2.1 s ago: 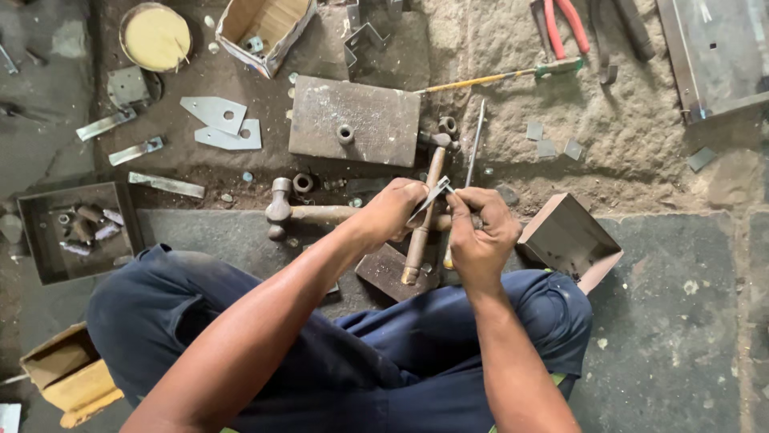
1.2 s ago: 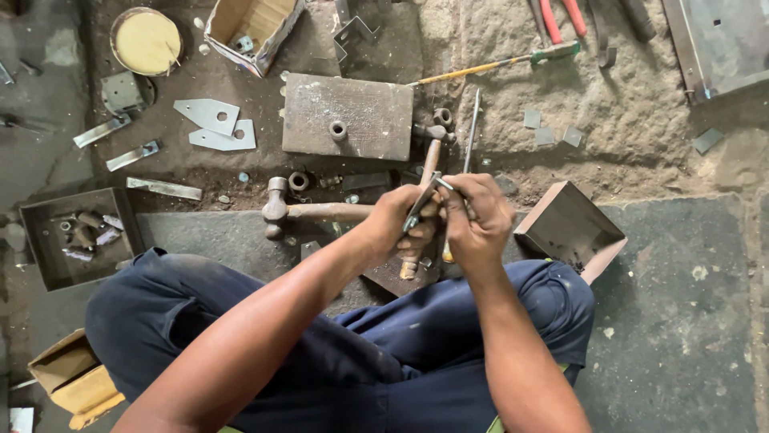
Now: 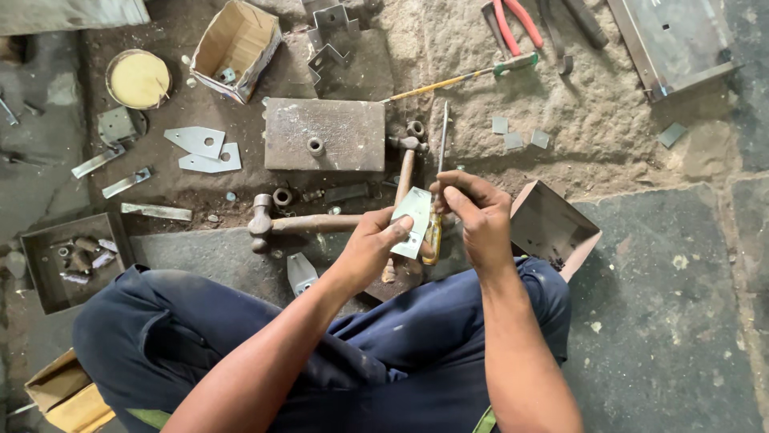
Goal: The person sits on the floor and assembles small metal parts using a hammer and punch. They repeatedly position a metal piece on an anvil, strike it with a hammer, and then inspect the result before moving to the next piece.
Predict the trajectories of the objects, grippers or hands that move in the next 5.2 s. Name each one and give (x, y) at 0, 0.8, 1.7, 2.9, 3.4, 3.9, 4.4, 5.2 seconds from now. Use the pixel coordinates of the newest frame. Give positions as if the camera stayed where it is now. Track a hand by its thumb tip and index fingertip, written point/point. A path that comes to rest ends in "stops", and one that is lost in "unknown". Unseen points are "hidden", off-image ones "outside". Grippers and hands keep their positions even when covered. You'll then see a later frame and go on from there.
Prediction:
tapered metal plate with lock fitting: (411, 223) (404, 227) (314, 286) (294, 284) stops
small square metal plate: (500, 124) (500, 124) (500, 124) (500, 124) (500, 124) (469, 132) (439, 140) (338, 151)
small square metal plate: (541, 138) (541, 138) (541, 138) (541, 138) (521, 147) (503, 154) (486, 161) (378, 149)
left hand: (408, 217)/(424, 219) (410, 217)/(421, 220) (301, 272)/(296, 269) (273, 132)/(256, 136) (302, 137)/(290, 144) (499, 152)/(506, 139) (411, 146)/(422, 128) (333, 164)/(325, 141)
right hand: (448, 189)/(440, 175) (422, 200)/(423, 192) (435, 198)/(438, 191) (435, 192)/(438, 189) (536, 159)/(558, 146) (521, 167)/(519, 149) (485, 158)/(481, 154) (381, 150)/(379, 124)

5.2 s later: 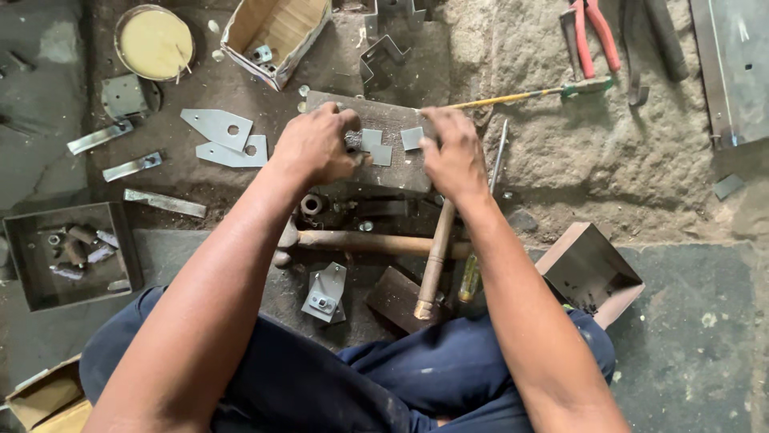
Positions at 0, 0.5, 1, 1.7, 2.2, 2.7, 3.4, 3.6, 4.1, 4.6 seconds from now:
small square metal plate: (370, 138) (358, 133) (357, 142) (357, 142) (350, 139) (354, 141) (354, 144) (357, 140) (359, 138) (352, 133)
small square metal plate: (412, 138) (386, 135) (386, 135) (386, 135) (386, 135) (386, 135) (388, 125) (388, 126) (380, 128) (379, 132)
small square metal plate: hidden hidden hidden (493, 157) (389, 145) (396, 152) (395, 155) hidden hidden hidden
small rusty metal tray: (586, 274) (586, 274) (603, 301) (566, 287) stops
left hand: (364, 155)/(354, 124) (356, 165)/(369, 132) (360, 163)/(377, 145) (354, 145)/(338, 84) (342, 154)/(347, 126) (342, 155)/(345, 130) (346, 159)/(358, 132) (346, 158)/(356, 121) (352, 153)/(358, 125) (349, 146)/(344, 122)
right hand: (420, 144)/(421, 113) (494, 158)/(502, 138) (604, 243)/(614, 235) (507, 148)/(507, 146) (387, 129)/(392, 111) (401, 134)/(376, 113) (388, 135)/(399, 116) (389, 136)/(398, 116) (386, 139)/(389, 118) (390, 145)/(389, 121)

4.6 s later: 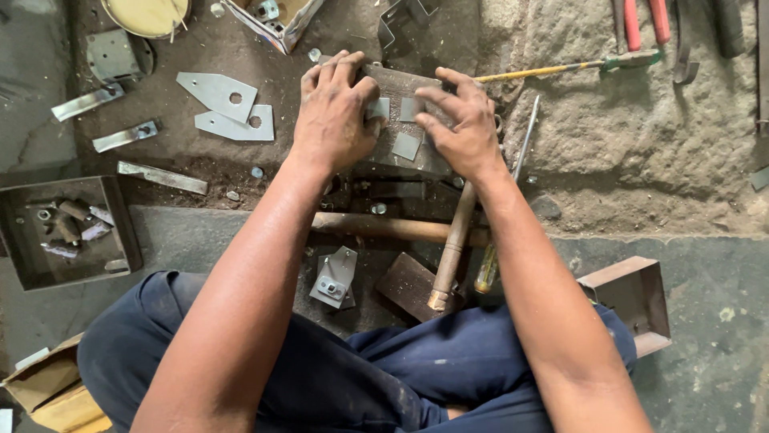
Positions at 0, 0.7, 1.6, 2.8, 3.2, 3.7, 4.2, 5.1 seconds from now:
small square metal plate: (379, 108) hidden hidden (388, 91) stops
small square metal plate: (406, 146) (406, 147) hidden (415, 131) stops
small square metal plate: (411, 109) (420, 95) stops
small square metal plate: hidden (436, 141) hidden (448, 126) stops
small silver lock fitting: (268, 10) (268, 10) hidden outside outside outside outside outside
thin wooden matchstick: hidden (170, 8) hidden hidden outside outside outside outside
left hand: (375, 123)/(370, 95) (397, 161)/(399, 135) (397, 240)/(400, 218) outside outside outside outside outside
right hand: (420, 124)/(421, 96) (437, 156)/(441, 128) outside (173, 6)/outside outside outside outside outside

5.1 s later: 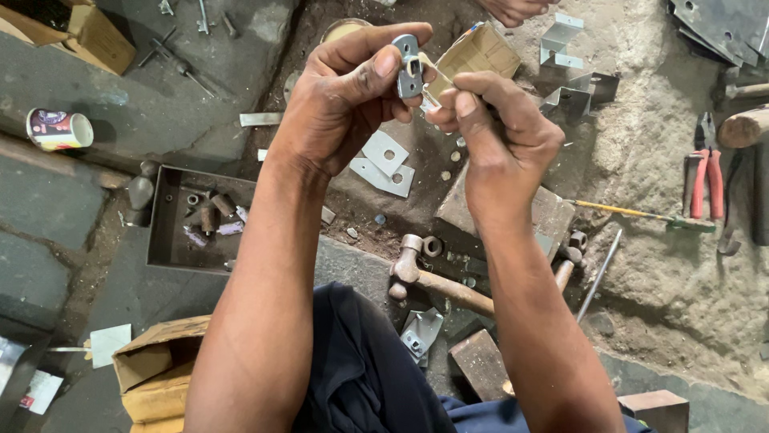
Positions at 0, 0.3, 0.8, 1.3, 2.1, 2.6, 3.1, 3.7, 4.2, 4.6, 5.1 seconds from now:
small ball-peen hammer: (560, 280) (560, 280) (560, 280) (560, 280) (560, 280) (560, 280) (560, 280) (560, 280) (615, 359) (729, 429) (723, 415)
dark steel punch: hidden hidden hidden hidden hidden hidden hidden hidden (561, 304) (563, 320) (592, 308)
small silver lock fitting: (408, 66) (407, 64) (408, 64) (413, 70) (425, 88) (500, 197) (501, 196) (517, 214) stops
thin wooden matchstick: (436, 70) (436, 81) (436, 98) (443, 79) (507, 173) (552, 227) (563, 229) (556, 235) stops
left hand: (389, 56)/(418, 32) (389, 52)/(416, 27) (390, 53)/(420, 27) (395, 58)/(426, 34) (417, 70)/(434, 58) (492, 181)/(485, 184) (478, 179)/(472, 173) (464, 226)/(467, 224) (447, 323)/(444, 315) (515, 290)/(513, 289) (560, 335)/(545, 303)
right hand: (464, 95)/(461, 78) (465, 106)/(462, 89) (463, 107)/(455, 92) (465, 104)/(459, 87) (521, 194)/(515, 184) (557, 239)/(557, 233) (555, 237)/(557, 230) (557, 302)/(581, 296) (605, 352)/(591, 317) (690, 398)/(684, 378) (667, 390)/(660, 374)

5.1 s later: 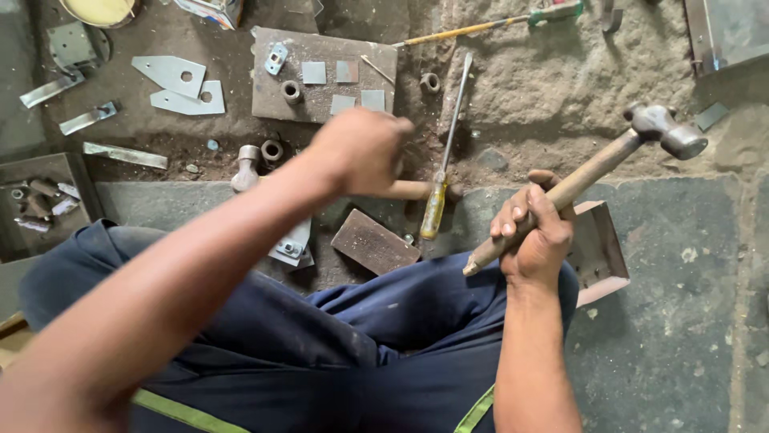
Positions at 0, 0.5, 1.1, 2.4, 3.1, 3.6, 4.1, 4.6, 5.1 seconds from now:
small ball-peen hammer: (577, 186) (548, 180) (523, 178) (403, 98) (378, 57) (467, 94) (465, 121) (504, 62) (407, 117)
dark steel punch: (402, 125) (258, 10) (266, 14) (278, 3) (303, 36) (301, 22) (306, 17) (317, 29) (333, 60)
left hand: (414, 174)/(395, 146) outside/(284, 3) outside/(295, 15) (308, 37)/(290, 19) (324, 52)/(303, 44) (324, 48)/(313, 32) (334, 45)/(322, 31) (333, 53)/(325, 34) (337, 72)/(338, 52)
right hand: (537, 188)/(534, 175) (521, 182)/(517, 171) (497, 184)/(497, 170) (409, 157)/(426, 78) (401, 137)/(406, 47) (455, 158)/(495, 85) (452, 170)/(489, 103) (464, 157)/(549, 79) (427, 168)/(418, 87)

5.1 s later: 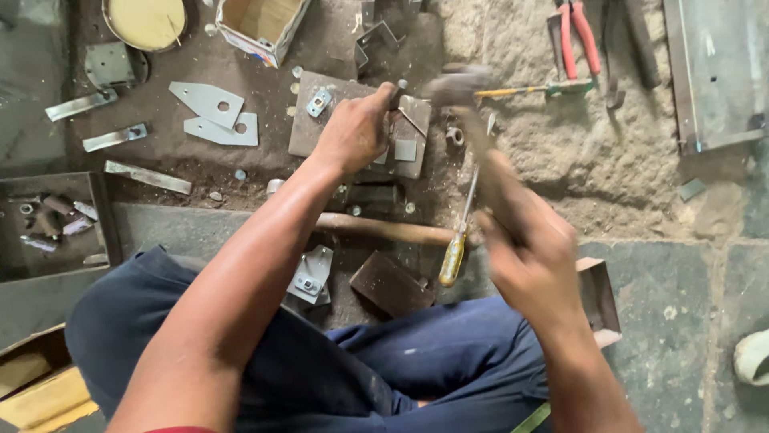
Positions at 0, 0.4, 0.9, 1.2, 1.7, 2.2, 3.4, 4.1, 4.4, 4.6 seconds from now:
small ball-peen hammer: (490, 168) (557, 224) (564, 223) (586, 197) (572, 195) (511, 227) (481, 147) (443, 130) stops
dark steel punch: (395, 100) (403, 88) (396, 83) (424, 106) (381, 69) (375, 85) (418, 182) (364, 185) stops
small silver lock fitting: (318, 102) (318, 102) (318, 102) (318, 102) (318, 102) (318, 102) (318, 102) (301, 80) (351, 41) (405, 76)
left hand: (388, 108)/(393, 91) (407, 115)/(402, 97) (407, 113)/(399, 102) (406, 132)/(417, 105) (379, 109)/(386, 93) (367, 117)/(376, 97) (374, 208)/(384, 188) (299, 103)/(291, 72) (327, 99)/(319, 63) (349, 130)/(341, 84)
right hand: (491, 212)/(504, 144) (537, 254)/(580, 204) (544, 256)/(585, 206) (561, 240)/(615, 188) (537, 248)/(586, 193) (493, 256)/(528, 205) (478, 180)/(493, 134) (334, 94)/(317, 71) (384, 60)/(381, 60) (433, 102)/(433, 99)

